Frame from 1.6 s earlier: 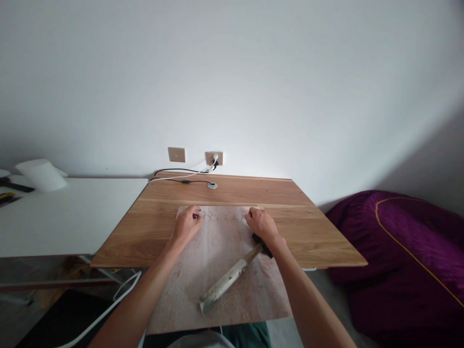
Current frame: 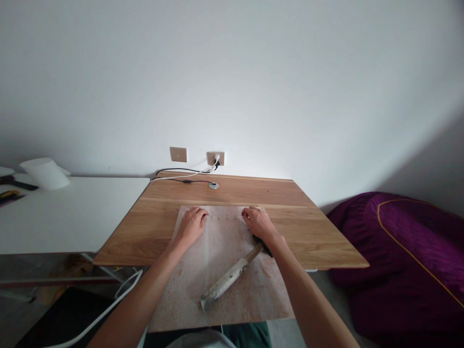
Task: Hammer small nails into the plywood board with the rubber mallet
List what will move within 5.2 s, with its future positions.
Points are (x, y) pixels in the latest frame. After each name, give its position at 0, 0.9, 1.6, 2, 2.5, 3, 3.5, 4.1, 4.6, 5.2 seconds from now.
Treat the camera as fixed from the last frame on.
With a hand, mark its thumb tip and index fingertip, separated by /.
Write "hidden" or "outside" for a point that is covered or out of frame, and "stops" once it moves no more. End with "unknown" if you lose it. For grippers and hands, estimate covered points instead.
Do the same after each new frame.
rubber mallet with pale handle: (241, 266) (241, 266) (241, 266) (241, 266) (241, 266) (241, 266) (241, 266) (241, 266) (246, 268) (168, 264)
left hand: (204, 216)/(208, 217) (205, 215)/(206, 216) (195, 216)/(198, 222) (211, 223)/(203, 228) (209, 216)/(212, 221) (212, 215)/(212, 217) (213, 212)/(209, 215) (210, 216)/(213, 217) (216, 227)/(214, 222) (176, 271)/(178, 257)
right hand: (246, 215)/(241, 217) (244, 217)/(241, 217) (232, 217)/(234, 215) (237, 215)/(232, 215) (224, 217)/(228, 217) (229, 218)/(224, 216) (218, 214)/(218, 217) (221, 216)/(216, 216) (256, 226)/(253, 224) (287, 262)/(281, 258)

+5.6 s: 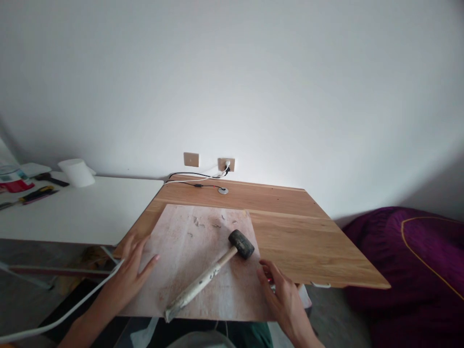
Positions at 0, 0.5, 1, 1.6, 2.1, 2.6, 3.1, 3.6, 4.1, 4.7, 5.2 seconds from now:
pale plywood board: (202, 255) (175, 251) (175, 252) (189, 259) (219, 279) (220, 277) (220, 272) (226, 264) (228, 260) stops
rubber mallet with pale handle: (215, 269) (215, 269) (215, 269) (215, 269) (215, 269) (215, 269) (245, 289) (254, 277) (256, 276) (266, 283) (267, 284)
left hand: (152, 254)/(149, 239) (128, 246)/(129, 228) (122, 247)/(120, 238) (137, 253)/(137, 247) (163, 271)/(162, 264) (173, 258)/(173, 250) (187, 257)/(188, 244) (199, 249)/(199, 237) stops
right hand: (261, 270)/(256, 266) (229, 275)/(224, 264) (235, 278)/(233, 267) (253, 281)/(248, 271) (294, 292)/(290, 287) (299, 293)/(297, 296) (256, 279)/(252, 266) (263, 257)/(258, 256) (264, 257)/(260, 258) (263, 257)/(262, 264) (264, 259)/(264, 264)

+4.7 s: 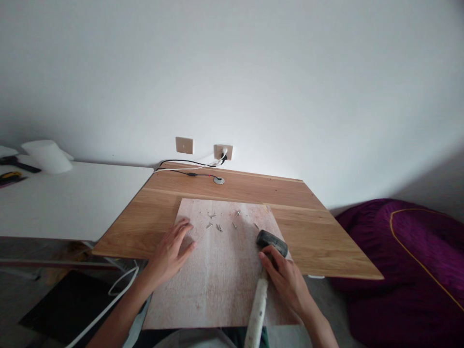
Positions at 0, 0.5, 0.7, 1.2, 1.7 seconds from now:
rubber mallet with pale handle: (264, 279) (264, 280) (265, 280) (266, 281) (291, 283)
right hand: (262, 253)/(260, 259) (263, 254)/(261, 259) (263, 255)/(261, 259) (263, 255)/(262, 260) (280, 257)/(289, 265)

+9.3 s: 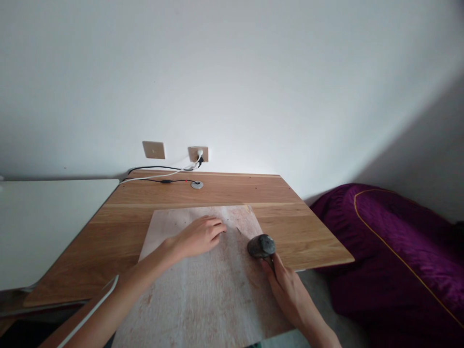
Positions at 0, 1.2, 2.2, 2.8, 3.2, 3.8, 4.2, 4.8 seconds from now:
rubber mallet with pale handle: (281, 285) hidden (283, 285) (282, 285) (282, 285) (284, 286) (284, 285) (276, 264)
left hand: (219, 233)/(224, 236) (239, 218)/(242, 217) (241, 222)/(243, 220) (241, 221)/(240, 219) stops

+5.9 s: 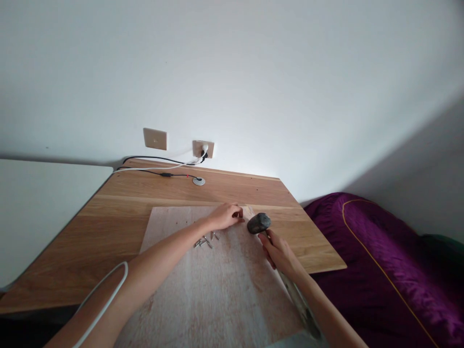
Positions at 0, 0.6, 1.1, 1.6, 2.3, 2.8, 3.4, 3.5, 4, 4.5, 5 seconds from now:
rubber mallet with pale handle: (280, 264) (275, 246) (280, 259) (274, 247) (280, 249) (278, 250) (280, 245) (276, 245) (279, 256) (274, 246) (280, 255)
left hand: (241, 220)/(240, 220) (243, 229)/(243, 215) (241, 220)/(241, 221) (243, 228)/(242, 213) (242, 222)/(242, 219) (244, 224)/(242, 217) (243, 224)/(242, 216) (244, 228)/(242, 214) (243, 220)/(240, 221) (245, 228)/(244, 212) (242, 220)/(240, 220)
right hand: (259, 233)/(260, 241) (253, 221)/(254, 228) (260, 229)/(261, 237) (253, 221)/(253, 228) (259, 220)/(260, 229) (257, 223)/(257, 231) (257, 218)/(258, 226) (254, 220)/(254, 226) (258, 227)/(259, 235) (253, 221)/(253, 228) (258, 227)/(259, 235)

